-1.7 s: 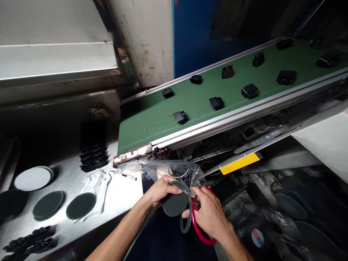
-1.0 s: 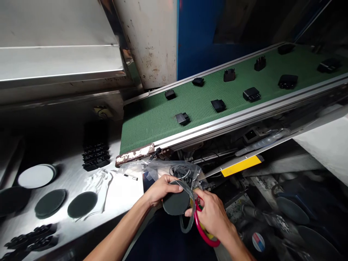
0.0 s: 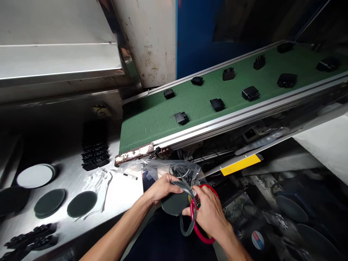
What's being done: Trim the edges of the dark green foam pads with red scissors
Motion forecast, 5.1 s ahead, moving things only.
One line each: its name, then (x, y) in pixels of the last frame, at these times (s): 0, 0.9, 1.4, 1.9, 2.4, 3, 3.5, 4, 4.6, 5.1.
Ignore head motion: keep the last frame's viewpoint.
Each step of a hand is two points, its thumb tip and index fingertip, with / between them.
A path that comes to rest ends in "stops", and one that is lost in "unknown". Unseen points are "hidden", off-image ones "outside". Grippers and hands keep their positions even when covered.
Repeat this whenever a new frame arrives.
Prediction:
red-handled scissors: (195, 202) (196, 202) (196, 204) (196, 204) (197, 204) (196, 203) (195, 202) (194, 201) (199, 198) (203, 195)
dark green foam pad with white back: (174, 202) (175, 202) (174, 202) (173, 201) (173, 201) (175, 201) (174, 199) (173, 200) (169, 203) (142, 200)
left hand: (184, 191)/(184, 190) (184, 192)/(185, 191) (185, 192)/(186, 190) (185, 194)/(186, 190) (184, 192)/(185, 190) (185, 192)/(185, 190) (185, 192)/(186, 189) (182, 193)/(184, 190) (178, 195)/(178, 193) (150, 179)/(155, 180)
right hand: (185, 210)/(192, 189) (186, 210)/(192, 191) (188, 206)/(192, 199) (189, 206)/(194, 201) (189, 207)/(194, 202) (187, 206)/(192, 193) (185, 207)/(192, 200) (183, 220)/(191, 184) (189, 197)/(197, 198) (193, 183)/(196, 193)

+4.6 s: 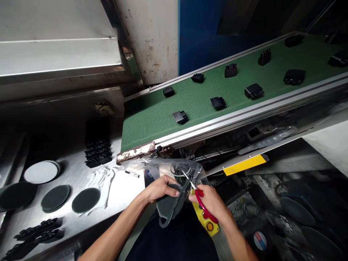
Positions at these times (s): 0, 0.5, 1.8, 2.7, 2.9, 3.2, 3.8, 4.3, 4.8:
red-handled scissors: (200, 198) (204, 195) (222, 207) (159, 217) (149, 224) (175, 222) (201, 196) (198, 194) (197, 195)
dark green foam pad with white back: (169, 203) (142, 200) (183, 184) (128, 235) (119, 238) (135, 215) (167, 189) (173, 189) (171, 184)
left hand: (179, 195)/(178, 193) (150, 179)/(156, 180) (179, 175)/(175, 180) (116, 219)/(129, 202) (122, 227)/(132, 212) (136, 210)/(139, 200) (167, 190)/(170, 182) (173, 191)/(175, 181) (172, 183)/(174, 173)
right hand: (190, 196)/(198, 198) (194, 183)/(197, 192) (221, 211)/(214, 198) (145, 230)/(150, 209) (135, 236)/(144, 213) (162, 219)/(174, 203) (196, 195)/(195, 184) (187, 194)/(190, 184) (189, 198)/(190, 184)

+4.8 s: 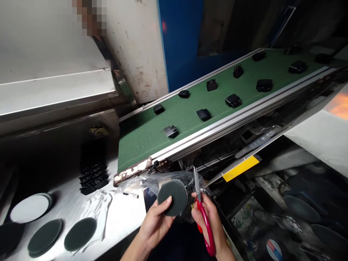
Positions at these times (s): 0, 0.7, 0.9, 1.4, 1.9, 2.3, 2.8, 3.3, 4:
red-handled scissors: (200, 207) (196, 224) (196, 225) (196, 226) (198, 223) (198, 222) (198, 225) (205, 215) (184, 208)
dark green foam pad with white back: (172, 198) (173, 200) (173, 200) (173, 202) (172, 200) (173, 204) (174, 209) (170, 212) (158, 232)
left hand: (174, 197)/(175, 186) (174, 200)/(175, 190) (174, 201)/(174, 189) (175, 202)/(176, 191) (175, 201)/(174, 188) (175, 204)/(174, 193) (175, 210)/(175, 200) (172, 208)/(169, 189) (152, 218)/(160, 214)
right hand: (192, 210)/(192, 196) (183, 231)/(192, 198) (182, 235)/(190, 199) (182, 232)/(189, 201) (185, 237)/(193, 197) (183, 236)/(189, 200) (184, 239)/(191, 201) (201, 218)/(199, 201) (171, 216)/(176, 198)

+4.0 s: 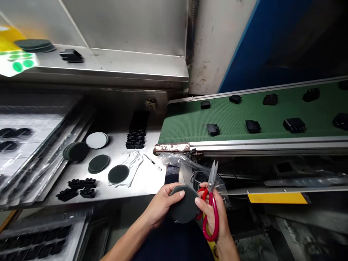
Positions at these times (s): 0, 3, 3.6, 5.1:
red-handled scissors: (210, 198) (213, 232) (213, 233) (173, 206)
dark green foam pad with white back: (184, 204) (193, 200) (195, 201) (133, 169)
left hand: (184, 191)/(188, 191) (195, 189)/(193, 184) (196, 189)/(194, 185) (141, 168)/(145, 169)
right hand: (198, 198)/(203, 186) (206, 248)/(201, 220) (199, 250)/(200, 222) (209, 215)/(161, 205)

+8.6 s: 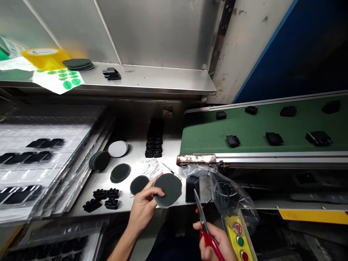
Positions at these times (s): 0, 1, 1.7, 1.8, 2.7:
red-handled scissors: (204, 228) (257, 232) (259, 232) (258, 232) (256, 235)
dark green foam pad with white back: (167, 190) (249, 211) (259, 212) (258, 212) (261, 210)
left hand: (163, 195)/(163, 196) (235, 209)/(230, 199) (244, 211)/(238, 201) (242, 210)/(238, 201) (254, 224)/(251, 219)
right hand: (203, 246)/(195, 227) (250, 247)/(248, 212) (253, 258)/(248, 207) (251, 257)/(246, 208) outside/(246, 209)

